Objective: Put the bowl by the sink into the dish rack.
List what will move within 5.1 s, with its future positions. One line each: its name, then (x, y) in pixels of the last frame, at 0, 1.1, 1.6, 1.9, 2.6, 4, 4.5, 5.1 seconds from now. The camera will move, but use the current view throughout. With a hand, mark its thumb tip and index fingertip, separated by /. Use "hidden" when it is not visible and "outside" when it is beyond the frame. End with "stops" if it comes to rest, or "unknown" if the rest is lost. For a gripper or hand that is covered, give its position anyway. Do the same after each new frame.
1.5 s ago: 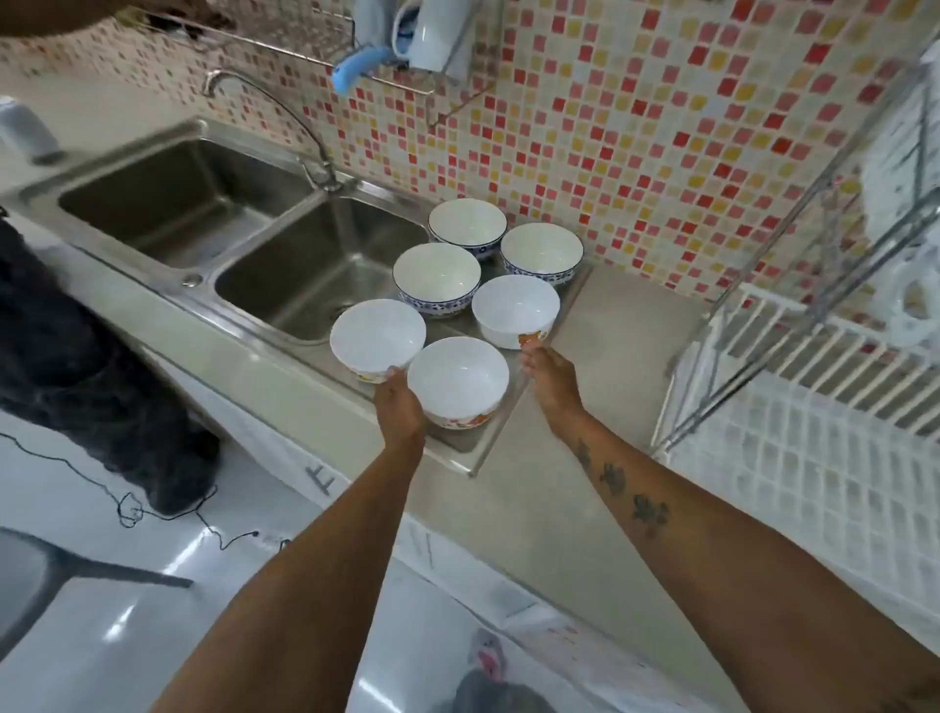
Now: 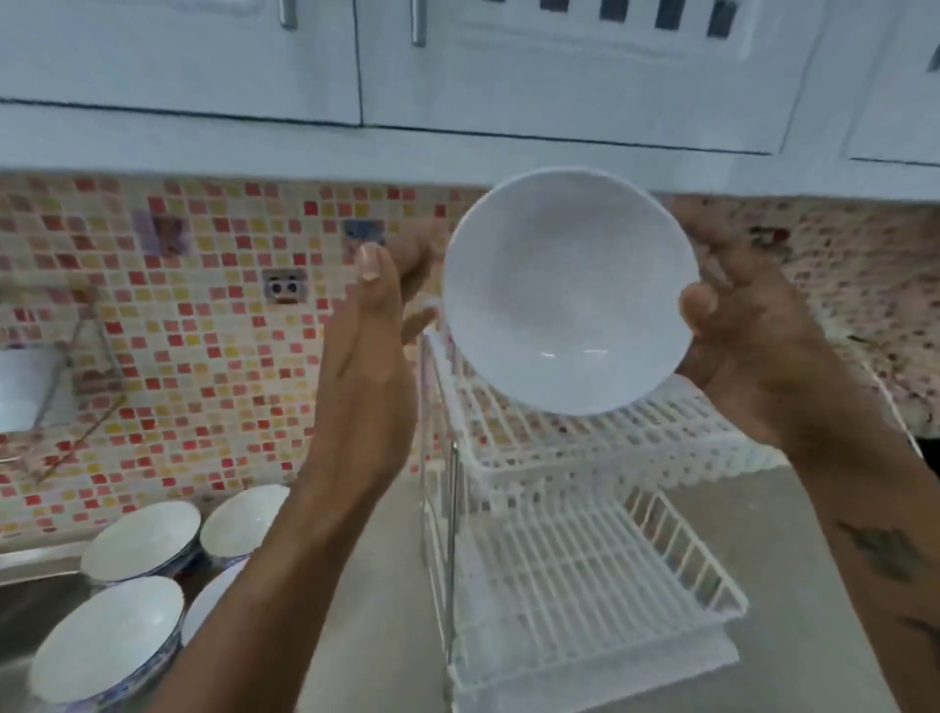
white bowl with bear print: (570, 290) (658, 400) hidden hidden hidden hidden hidden (688, 415)
white bowl with small print: outside outside outside outside outside (71, 676) (439, 383) (794, 275)
left hand: (359, 254)/(440, 236) (676, 352)/(631, 371) unknown
right hand: (694, 304)/(656, 210) (683, 355)/(668, 342) unknown

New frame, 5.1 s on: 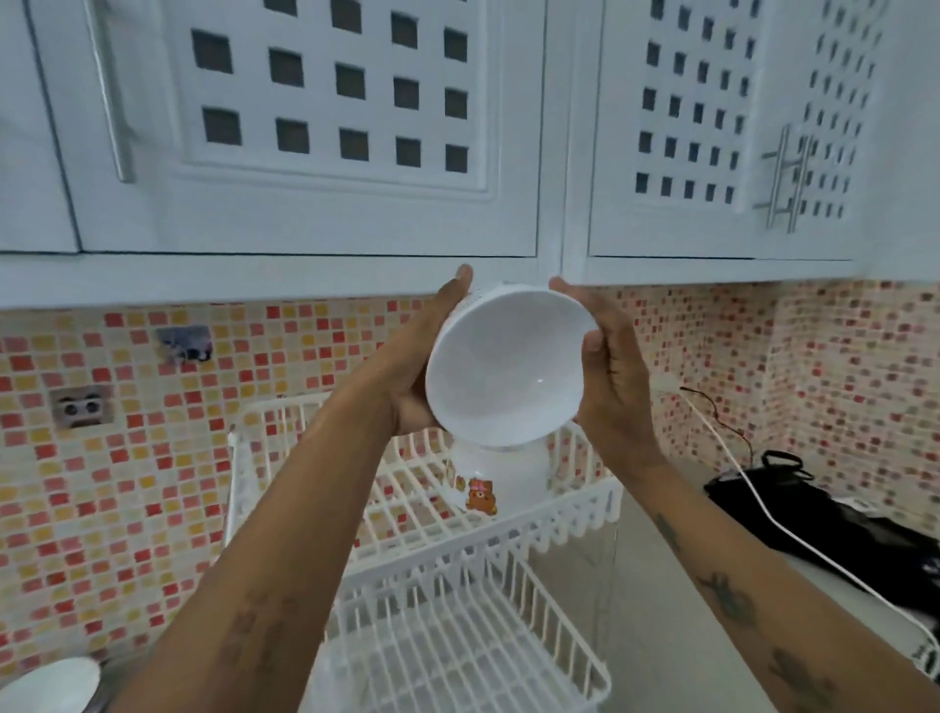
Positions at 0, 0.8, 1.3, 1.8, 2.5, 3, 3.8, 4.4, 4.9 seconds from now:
white bowl with small print: (510, 365) (511, 444) (509, 459) (500, 475) stops
white bowl with colorful cartoon band: outside outside outside outside outside outside outside outside (196, 549)
left hand: (469, 272)/(508, 324) (540, 452)/(480, 391) (539, 478)/(486, 427) (320, 379)/(349, 379) outside outside outside outside unknown
right hand: (586, 328)/(567, 292) (513, 404)/(496, 392) (519, 424)/(493, 413) (445, 358)/(424, 361) outside outside outside (12, 645)/outside unknown

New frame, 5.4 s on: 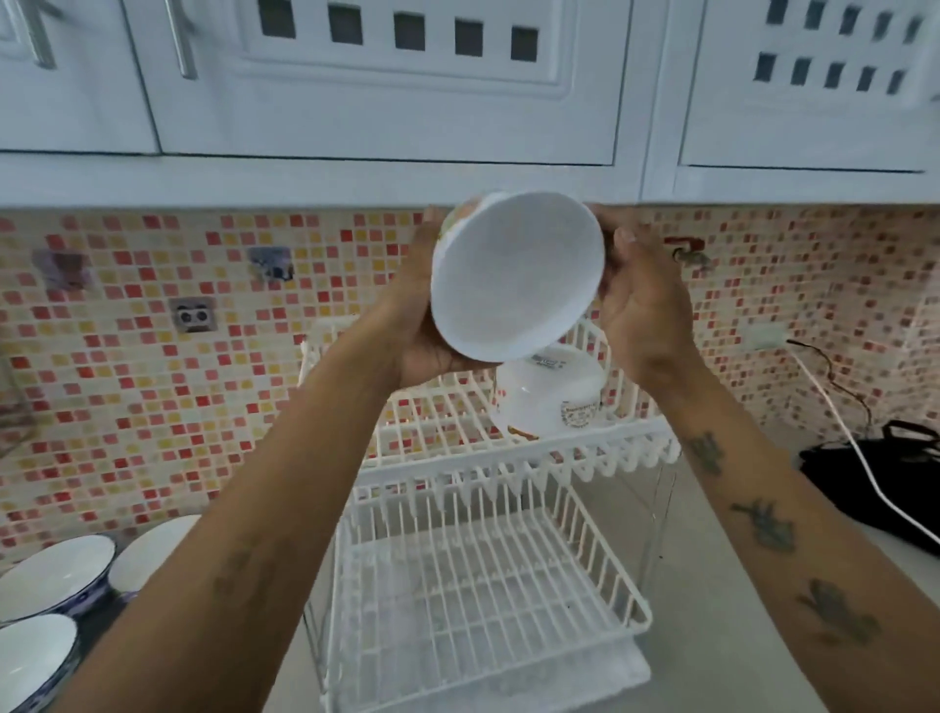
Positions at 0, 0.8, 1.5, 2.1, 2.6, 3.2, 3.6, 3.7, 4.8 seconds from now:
white bowl with colorful cartoon band: (517, 275) (561, 360) (554, 377) (514, 362) stops
blue floral bowl: (32, 663) (32, 663) (32, 663) (32, 663) (32, 663) (32, 663) (32, 663) outside (9, 610)
left hand: (448, 223)/(498, 262) (578, 365)/(522, 335) (559, 336)/(510, 337) (477, 292)/(464, 319) (101, 349)/(166, 361) outside outside outside outside
right hand: (619, 230)/(573, 210) (569, 325)/(558, 325) (575, 330)/(556, 326) (512, 286)/(503, 287) (168, 309)/(127, 312) (26, 566)/(16, 580) (43, 600)/(34, 619) (41, 605)/(27, 624) (83, 529)/(65, 537)

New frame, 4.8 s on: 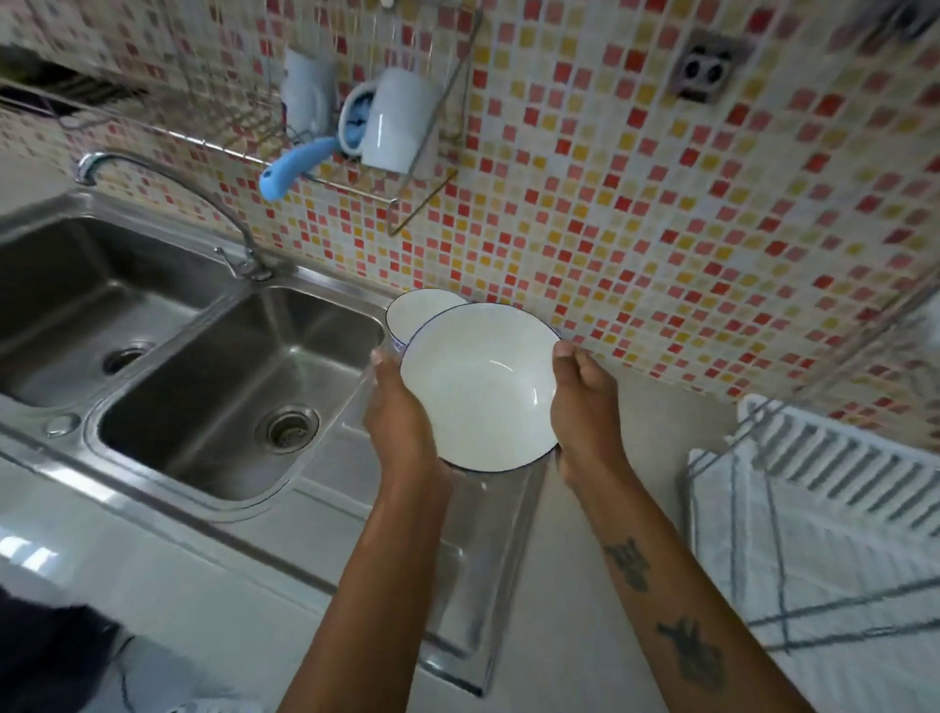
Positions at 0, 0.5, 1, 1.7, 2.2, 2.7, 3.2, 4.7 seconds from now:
blue floral bowl: (483, 387) (912, 411) hidden outside outside outside stops

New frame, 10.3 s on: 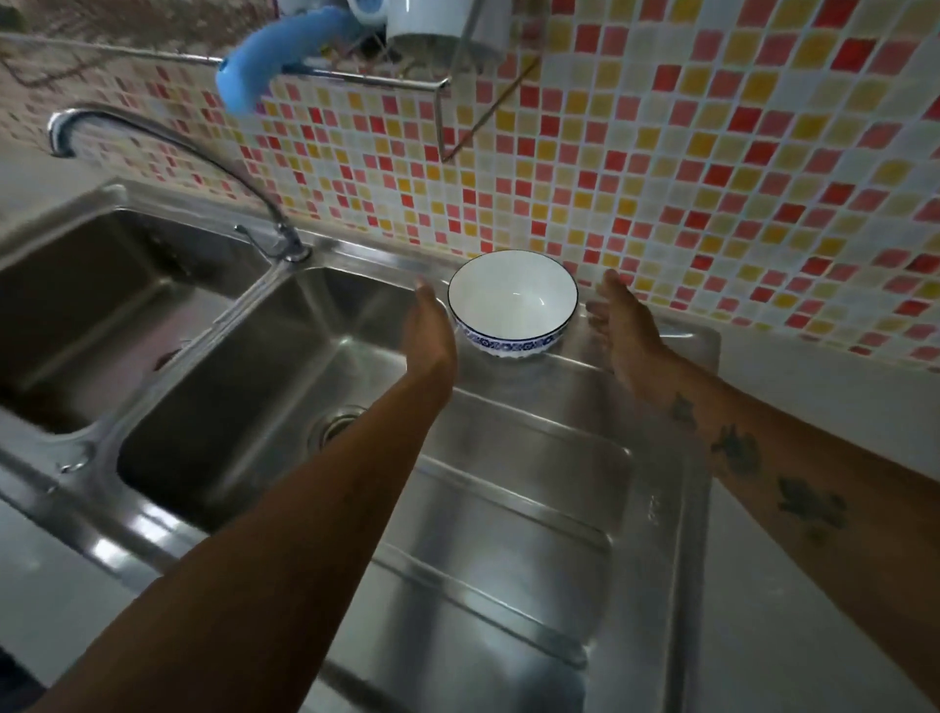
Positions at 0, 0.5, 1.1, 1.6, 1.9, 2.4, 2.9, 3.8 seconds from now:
blue patterned bowl: (513, 303) (509, 304) (588, 295) hidden hidden hidden hidden hidden
left hand: (421, 280)/(435, 294) (429, 271)/(471, 276) (450, 243)/(510, 229) unknown
right hand: (604, 274)/(588, 289) (570, 270)/(548, 279) (749, 238)/(708, 212) unknown

